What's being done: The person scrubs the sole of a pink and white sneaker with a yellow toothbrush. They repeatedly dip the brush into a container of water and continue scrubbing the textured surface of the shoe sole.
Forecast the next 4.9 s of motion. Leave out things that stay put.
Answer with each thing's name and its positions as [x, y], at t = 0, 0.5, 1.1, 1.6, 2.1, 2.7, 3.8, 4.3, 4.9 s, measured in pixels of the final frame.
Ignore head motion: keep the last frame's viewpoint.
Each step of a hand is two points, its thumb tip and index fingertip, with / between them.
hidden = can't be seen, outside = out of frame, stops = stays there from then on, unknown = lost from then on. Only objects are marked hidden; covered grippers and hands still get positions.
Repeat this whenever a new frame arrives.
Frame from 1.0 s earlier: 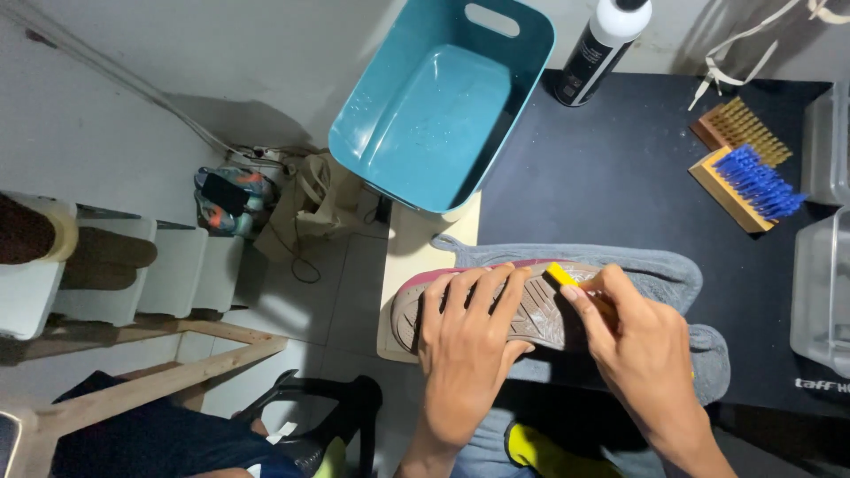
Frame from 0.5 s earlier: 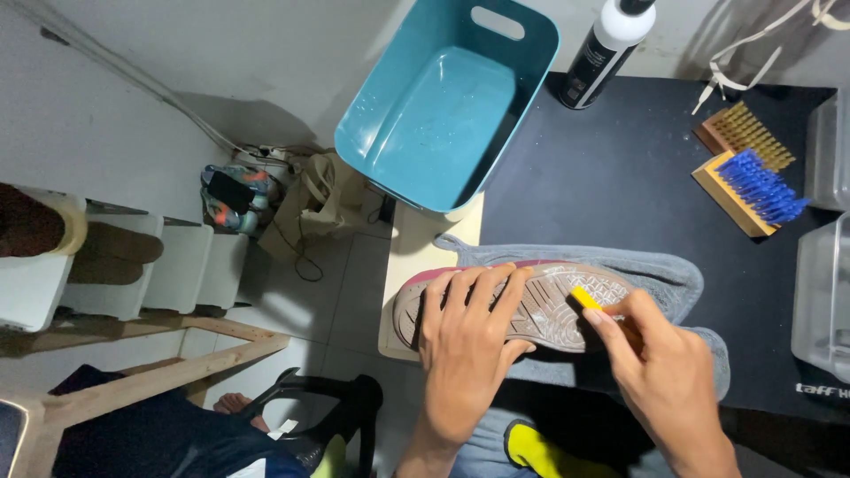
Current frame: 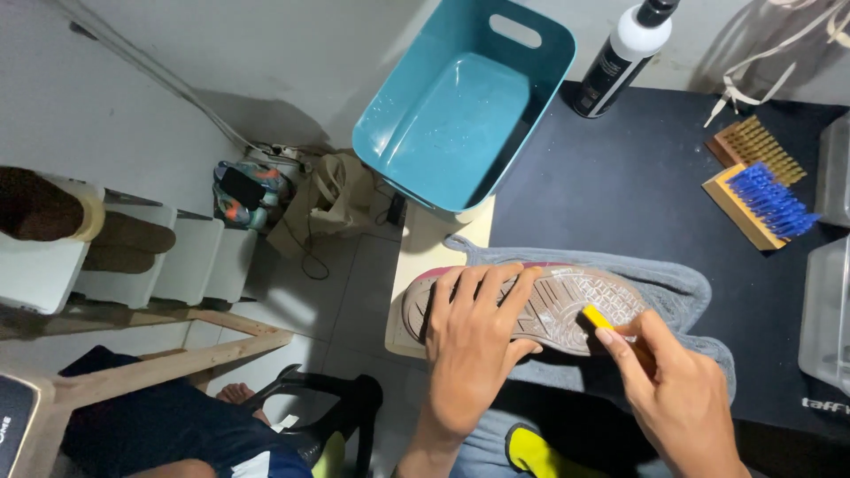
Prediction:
yellow toothbrush: [619, 340] [620, 330] [622, 308] [659, 329] [618, 289] [601, 302] outside [798, 324] [681, 345]
right hand: [608, 339]/[628, 350] [608, 332]/[629, 345] [604, 301]/[625, 311] [634, 323]/[652, 340] [604, 285]/[625, 303] [590, 296]/[612, 311] outside unknown

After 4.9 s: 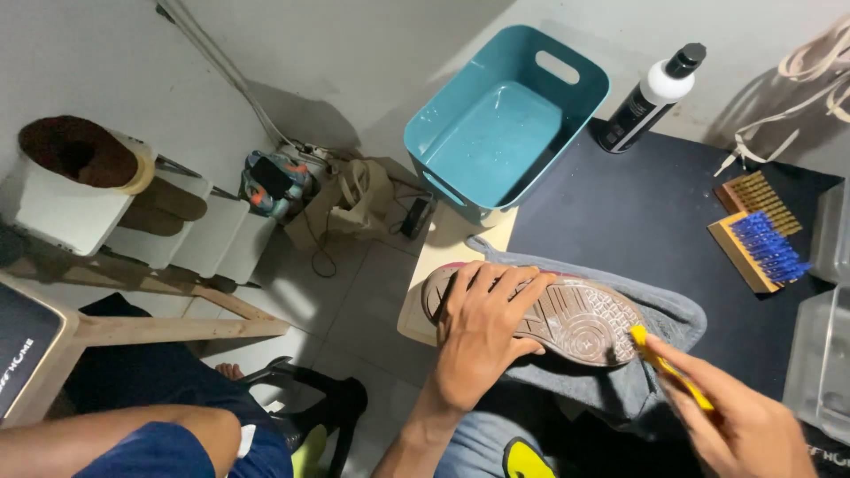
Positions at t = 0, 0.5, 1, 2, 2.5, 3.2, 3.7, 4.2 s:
yellow toothbrush: [671, 368] [614, 340] [596, 300] [615, 359] [601, 333] [622, 350] [610, 314] [586, 296]
right hand: [680, 395]/[655, 340] [613, 360]/[598, 310] [591, 314]/[579, 275] [611, 375]/[599, 328] [596, 349]/[585, 306] [617, 366]/[605, 322] [606, 331]/[595, 291] [583, 317]/[573, 275]

